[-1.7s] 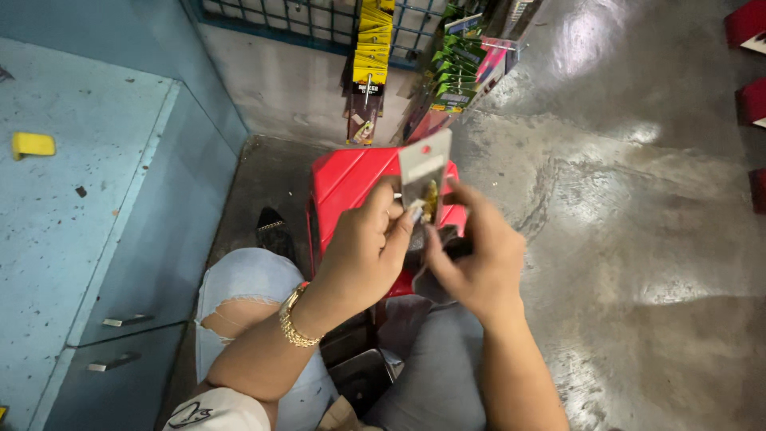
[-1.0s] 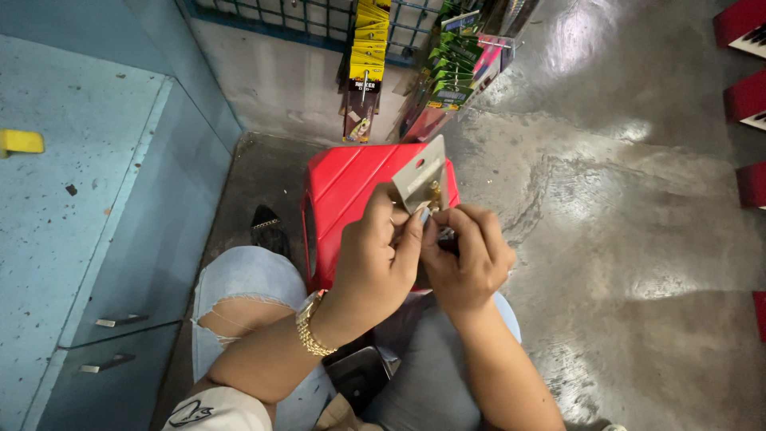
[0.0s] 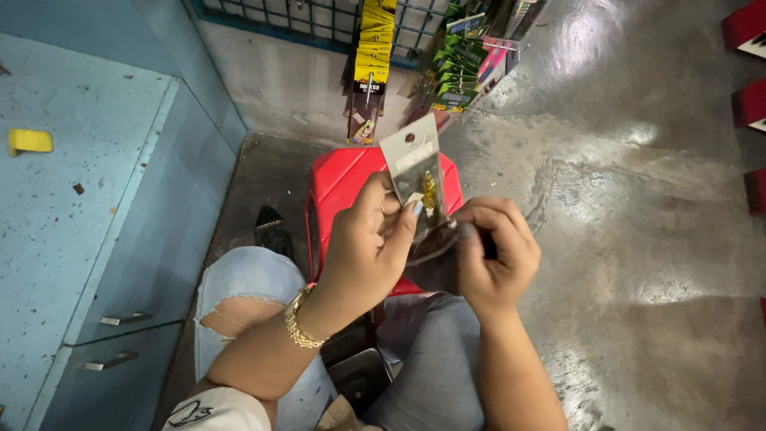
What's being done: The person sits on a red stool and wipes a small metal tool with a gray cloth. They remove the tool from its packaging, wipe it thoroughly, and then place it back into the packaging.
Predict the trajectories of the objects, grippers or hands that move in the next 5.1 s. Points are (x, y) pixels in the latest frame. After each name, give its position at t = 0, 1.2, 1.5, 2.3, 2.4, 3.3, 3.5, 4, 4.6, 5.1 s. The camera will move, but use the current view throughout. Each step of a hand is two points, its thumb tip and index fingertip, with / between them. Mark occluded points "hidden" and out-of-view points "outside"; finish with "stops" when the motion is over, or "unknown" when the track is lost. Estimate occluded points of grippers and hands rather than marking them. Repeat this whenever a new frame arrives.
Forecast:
carded package with gold lure-like item: (420, 184) (459, 199) (460, 198) (456, 189) (456, 190) (460, 180) (422, 156) (449, 147) (403, 142) (391, 131)
gray cloth: (438, 259) (426, 266) (427, 266) (421, 267) (419, 270) (423, 283) (425, 265) (424, 248) (411, 239) (416, 213)
left hand: (416, 210)/(414, 198) (437, 226)/(435, 183) (433, 229)/(433, 185) (434, 231)/(431, 176) (435, 236)/(432, 178) (433, 231)/(426, 178) (404, 209)/(397, 159) (436, 226)/(424, 137) (391, 157)/(413, 149) (387, 207)/(412, 141)
right hand: (465, 222)/(459, 228) (453, 226)/(467, 228) (460, 223)/(470, 226) (452, 218)/(463, 217) (451, 218)/(463, 218) (448, 216)/(464, 216) (423, 197)/(443, 183) (453, 183)/(458, 180) (421, 218)/(435, 155) (456, 204)/(479, 190)

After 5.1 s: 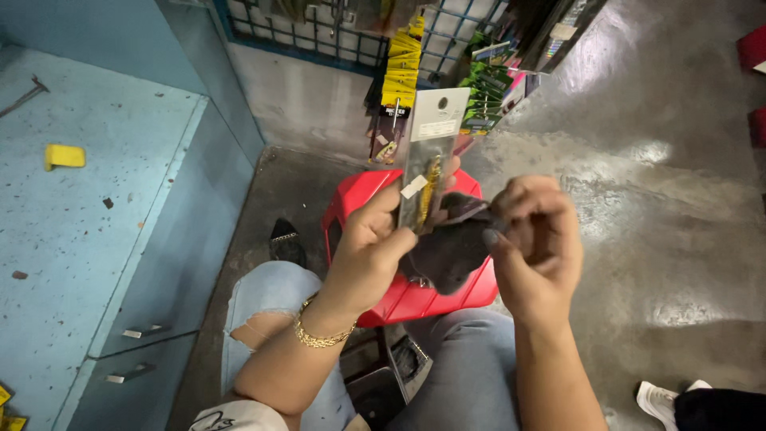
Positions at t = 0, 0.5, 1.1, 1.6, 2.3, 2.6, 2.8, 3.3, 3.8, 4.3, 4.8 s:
carded package with gold lure-like item: (430, 165) (472, 186) (475, 185) (469, 189) (433, 161) (444, 160) (434, 157) (426, 158) (464, 190) (487, 214) (484, 225)
gray cloth: (452, 245) (451, 266) (453, 254) (438, 282) (469, 247) (441, 235) (438, 250) (417, 255) (477, 257) (460, 251) (469, 257)
left hand: (424, 239)/(450, 175) (432, 262)/(465, 242) (439, 255)/(477, 236) (431, 264)/(472, 228) (427, 233)/(451, 174) (423, 218)/(448, 186) (415, 210)/(435, 188) (416, 210)/(422, 162) (462, 234)/(466, 212) (456, 249)/(472, 237) (453, 262)/(460, 261)
right hand: (493, 238)/(517, 226) (432, 258)/(480, 181) (436, 244)/(475, 198) (432, 269)/(474, 194) (488, 250)/(515, 202) (439, 228)/(456, 207) (426, 229)/(451, 229) (425, 256)/(403, 249) (503, 208)/(534, 214) (478, 223)/(491, 213) (465, 228)/(483, 218)

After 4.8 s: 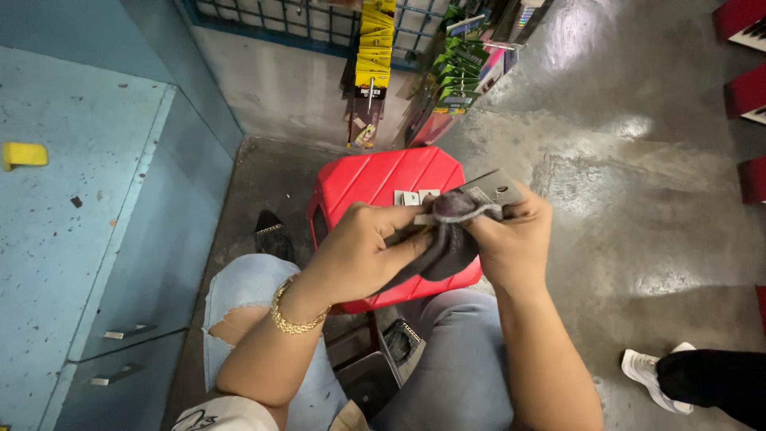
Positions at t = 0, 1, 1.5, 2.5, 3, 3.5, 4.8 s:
carded package with gold lure-like item: (461, 204) (430, 232) (424, 231) (425, 211) (427, 214) (428, 219) (424, 223)
gray cloth: (448, 237) (453, 257) (455, 260) (499, 208) (469, 203) (450, 236) (457, 224)
left hand: (430, 242)/(436, 241) (414, 275)/(428, 240) (417, 274)/(431, 241) (416, 255)/(427, 232) (427, 252)/(429, 226) (421, 249)/(427, 224) (427, 257)/(429, 235)
right hand: (443, 209)/(461, 198) (466, 210)/(472, 203) (467, 221)/(462, 188) (539, 187)/(529, 201) (465, 216)/(503, 182) (475, 220)/(492, 192) (485, 206)/(482, 210)

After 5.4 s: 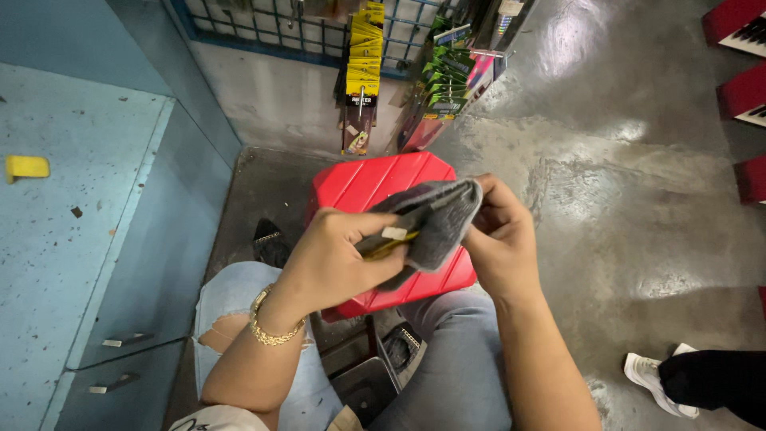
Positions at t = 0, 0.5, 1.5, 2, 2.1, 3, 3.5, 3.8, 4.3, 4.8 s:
carded package with gold lure-like item: (407, 224) (407, 220) (410, 212) (427, 204) (419, 192) (423, 244) (422, 252) (420, 234) (413, 222) (426, 231)
gray cloth: (438, 225) (436, 226) (441, 230) (459, 220) (471, 211) (468, 216) (468, 216) (509, 185) (452, 211) (477, 205)
left hand: (411, 256)/(413, 241) (408, 256)/(406, 230) (405, 245)/(407, 221) (408, 230)/(412, 204) (399, 226)/(400, 191) (417, 246)/(448, 267) (417, 253)/(443, 278) (408, 238)/(443, 264) (399, 223)/(432, 263) (413, 230)/(446, 266)
right hand: (440, 219)/(457, 210) (434, 225)/(456, 212) (453, 217)/(461, 203) (506, 194)/(498, 205) (538, 173)/(521, 169) (487, 203)/(482, 214) (479, 205)/(479, 217) (501, 186)/(502, 199) (434, 226)/(455, 187) (484, 201)/(492, 188)

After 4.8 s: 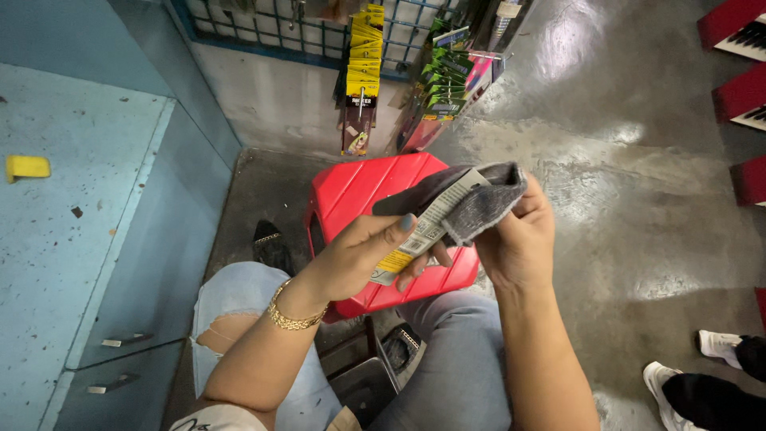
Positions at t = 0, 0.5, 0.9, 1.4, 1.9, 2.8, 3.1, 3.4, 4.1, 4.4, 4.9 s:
carded package with gold lure-like item: (426, 227) (423, 217) (421, 206) (433, 199) (433, 197) (419, 201) (415, 187) (417, 202) (402, 178) (392, 167) (379, 163)
gray cloth: (476, 204) (515, 191) (496, 216) (430, 235) (430, 225) (433, 218) (416, 226) (460, 207) (427, 230) (412, 233) (418, 234)
left hand: (414, 227)/(446, 263) (400, 220)/(444, 243) (392, 212)/(441, 237) (412, 221)/(426, 272) (396, 234)/(414, 212) (404, 205)/(435, 209) (400, 196)/(430, 205) (395, 204)/(429, 200) (404, 219)/(408, 180) (394, 204)/(392, 181) (388, 202)/(387, 179)
right hand: (483, 199)/(491, 187) (476, 195)/(482, 188) (428, 225)/(448, 192) (435, 214)/(442, 203) (426, 222)/(440, 200) (432, 212)/(438, 192) (403, 221)/(425, 180) (478, 202)/(469, 197) (440, 210)/(437, 228) (402, 232)/(419, 207) (407, 226)/(426, 197)

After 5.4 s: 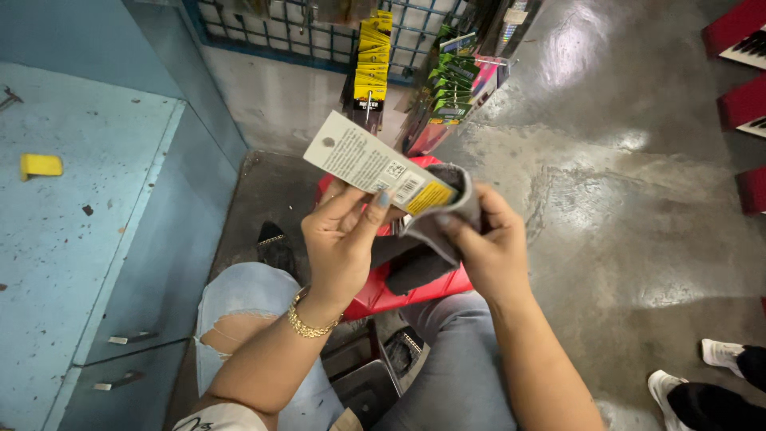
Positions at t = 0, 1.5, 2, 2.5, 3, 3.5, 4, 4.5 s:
carded package with gold lure-like item: (381, 168) (385, 166) (378, 163) (376, 163) (378, 164) (358, 162) (382, 173) (365, 156)
gray cloth: (436, 232) (427, 236) (426, 235) (429, 233) (429, 231) (433, 232) (434, 225) (409, 236)
left hand: (391, 202)/(386, 176) (390, 205)/(383, 177) (385, 202)/(379, 174) (387, 203)/(379, 171) (382, 199)/(375, 170) (367, 194)/(361, 166) (398, 210)/(389, 180) (372, 181)/(351, 136)
right hand: (433, 222)/(450, 199) (442, 223)/(446, 201) (442, 223)/(445, 215) (445, 209)/(441, 209) (442, 216)/(443, 210) (459, 198)/(455, 206) (434, 210)/(454, 190) (423, 228)/(421, 222)

